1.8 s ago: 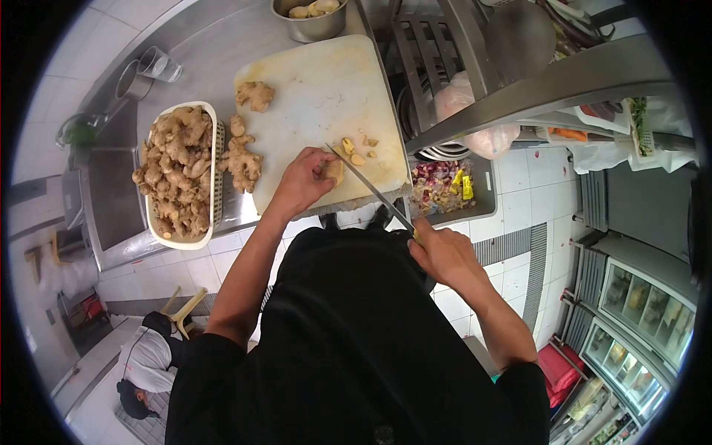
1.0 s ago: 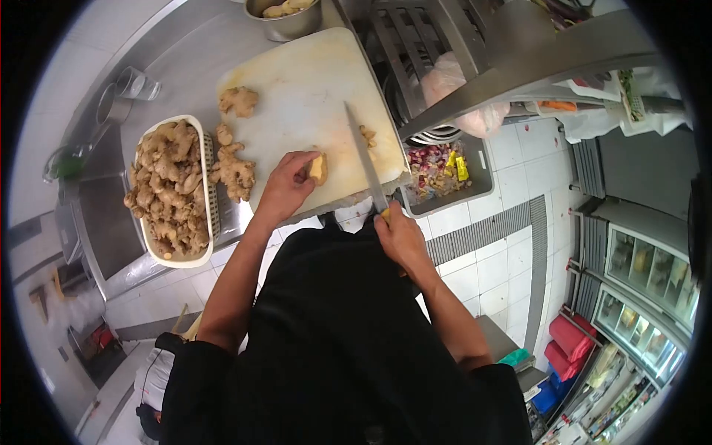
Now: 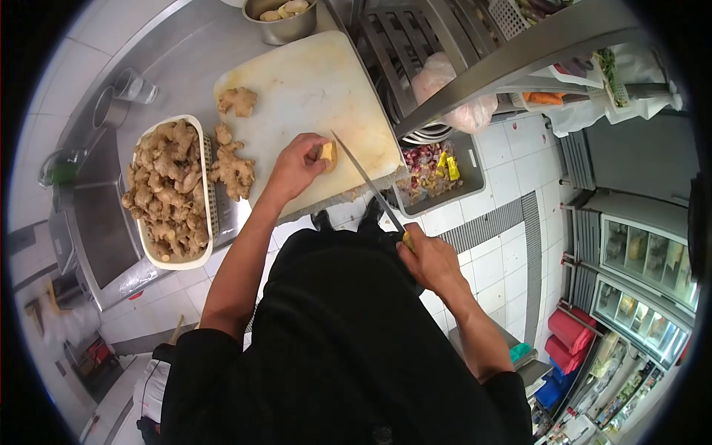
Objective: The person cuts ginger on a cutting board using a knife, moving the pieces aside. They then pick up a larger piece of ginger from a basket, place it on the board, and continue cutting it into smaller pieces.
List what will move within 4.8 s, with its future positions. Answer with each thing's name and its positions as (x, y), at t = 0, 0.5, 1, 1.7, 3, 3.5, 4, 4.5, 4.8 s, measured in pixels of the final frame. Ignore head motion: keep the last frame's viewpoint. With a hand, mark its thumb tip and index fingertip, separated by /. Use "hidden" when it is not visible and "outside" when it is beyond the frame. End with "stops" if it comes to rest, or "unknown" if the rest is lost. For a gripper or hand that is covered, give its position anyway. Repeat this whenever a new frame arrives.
long knife with yellow handle: (376, 194) (359, 179) (368, 183) (357, 169) (346, 158) (375, 191) (337, 151) (350, 165) (374, 193)
left hand: (325, 163)/(325, 143) (328, 161)/(328, 142) (331, 161)/(326, 145) (332, 162)/(326, 145) (336, 162)/(332, 147) (336, 162)/(332, 148) (335, 163)/(330, 149) (322, 175)/(316, 158) (321, 175)/(317, 155)
right hand: (400, 247)/(410, 233) (384, 230)/(393, 222) (400, 236)/(410, 227) (390, 218)/(399, 209) (376, 203)/(383, 193) (409, 245)/(418, 235) (366, 199)/(372, 191) (383, 210)/(392, 202) (407, 236)/(415, 224)

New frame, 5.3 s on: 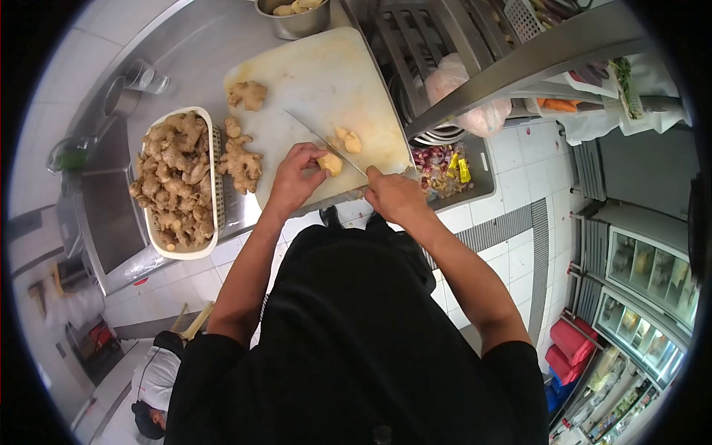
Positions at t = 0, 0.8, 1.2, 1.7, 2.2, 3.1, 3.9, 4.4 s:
long knife with yellow handle: (334, 149) (378, 191) (325, 151) (433, 175) (385, 185) (373, 177) (374, 176) (354, 150)
small peeled ginger piece: (329, 165) (327, 165) (327, 164) (338, 156) (340, 147) (341, 156) stops
left hand: (326, 172)/(325, 153) (327, 171)/(320, 155) (326, 172)/(321, 155) (327, 162)/(332, 148) (337, 155)/(339, 139) (337, 152)/(336, 142) (343, 155)/(343, 144) (344, 156)/(343, 145)
right hand: (370, 192)/(376, 181) (418, 234)/(425, 224) (365, 188)/(368, 180) (431, 224)/(443, 221) (407, 241)/(418, 230) (404, 231)/(415, 223) (405, 233)/(416, 225) (379, 196)/(387, 187)

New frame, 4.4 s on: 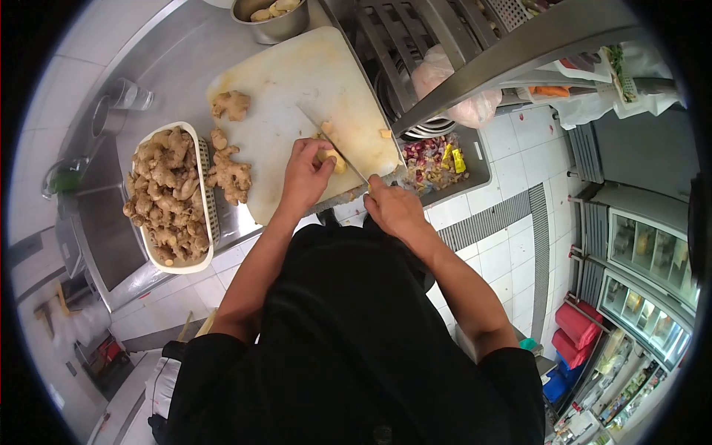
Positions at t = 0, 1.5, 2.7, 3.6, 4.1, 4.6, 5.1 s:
long knife with yellow handle: (340, 154) (372, 198) (339, 171) (349, 189) (329, 159) (324, 162) (309, 148)
small peeled ginger piece: (333, 160) (324, 169) (323, 170) (319, 172) stops
left hand: (332, 160)/(329, 149) (321, 171)/(318, 159) (321, 173)/(318, 159) (318, 173)/(316, 160) (316, 175)/(313, 158) (317, 174)/(313, 158) (321, 182)/(315, 163)
right hand: (369, 198)/(377, 189) (410, 243)/(420, 233) (378, 214)/(383, 205) (385, 238)/(392, 232) (364, 207)/(373, 198) (360, 209)/(369, 199) (349, 190)/(351, 182)

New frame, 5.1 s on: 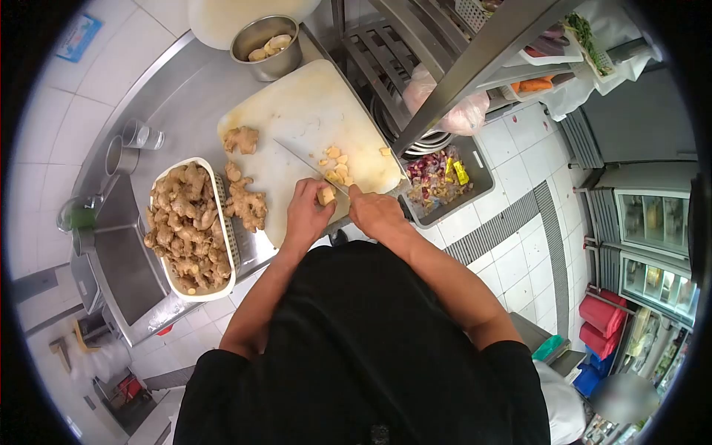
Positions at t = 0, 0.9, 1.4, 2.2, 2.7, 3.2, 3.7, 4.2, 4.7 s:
long knife with yellow handle: (318, 172) (426, 173) (386, 181) (373, 208) (332, 179) (358, 161) stops
small peeled ginger piece: (326, 195) (315, 179) (314, 181) (319, 187) (315, 183) (281, 128) hidden hidden hidden
left hand: (332, 203)/(325, 186) (304, 181)/(310, 172) (316, 188)/(312, 176) (326, 199)/(317, 180) (320, 190)/(313, 174) (263, 129)/(269, 120) (319, 181)/(324, 175) (267, 228)/(255, 219) (253, 154)/(235, 146)
right hand: (358, 207)/(360, 199) (437, 230)/(446, 222) (412, 226)/(422, 213) (416, 248)/(422, 237) (367, 213)/(373, 203) (386, 204)/(394, 195) stops

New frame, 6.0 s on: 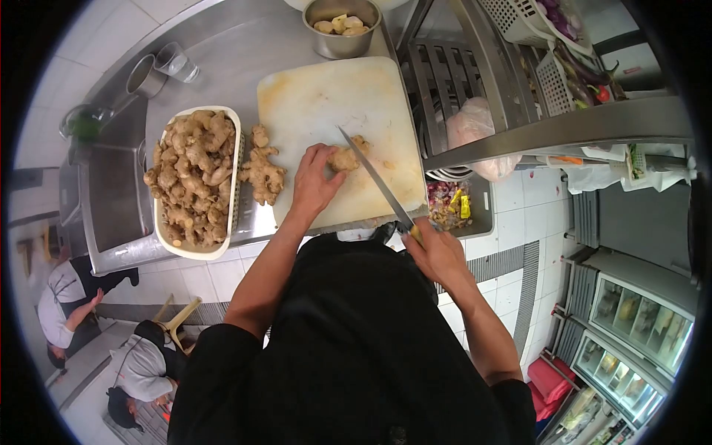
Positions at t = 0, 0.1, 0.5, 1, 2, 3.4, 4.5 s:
long knife with yellow handle: (384, 188) (367, 160) (344, 131) (345, 138) (405, 149) (406, 221) (408, 217)
knobby unpeeled ginger chunk: (346, 156) (350, 158) (354, 163) (352, 168) (350, 167) (362, 180) (360, 179)
small unpeeled ginger knob: hidden hidden (368, 148) (368, 148) (160, 160) hidden hidden
left hand: (341, 174)/(334, 151) (345, 175)/(338, 151) (351, 178)/(341, 154) (349, 181)/(339, 158) (171, 160)/(162, 154) (362, 184)/(365, 171) (364, 184)/(366, 167)
right hand: (408, 239)/(418, 229) (392, 213)/(403, 201) (369, 177)/(380, 169) (369, 181)/(379, 172) (411, 197)/(420, 190) (434, 276)/(442, 269) (433, 268)/(444, 260)

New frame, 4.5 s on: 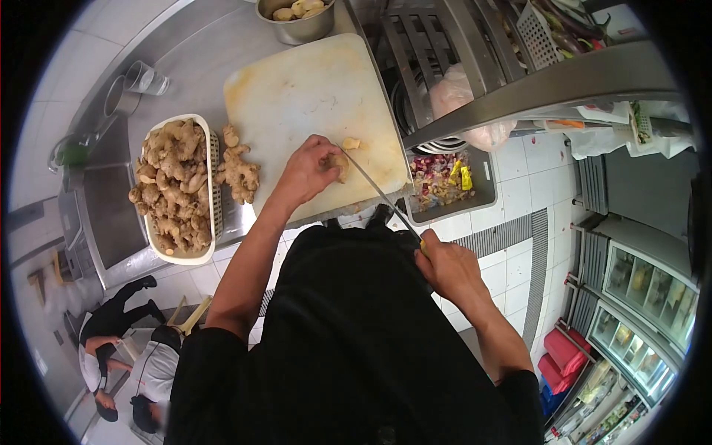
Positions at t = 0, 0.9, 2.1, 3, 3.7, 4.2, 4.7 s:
long knife with yellow handle: (386, 200) (387, 197) (355, 164) (365, 173) (360, 168) (352, 163) (382, 200)
right hand: (418, 254)/(429, 244) (419, 252)/(431, 244) (383, 210)/(391, 202) (398, 223)/(406, 214) (392, 217)/(400, 207) (378, 209)/(387, 201) (414, 251)/(423, 243)

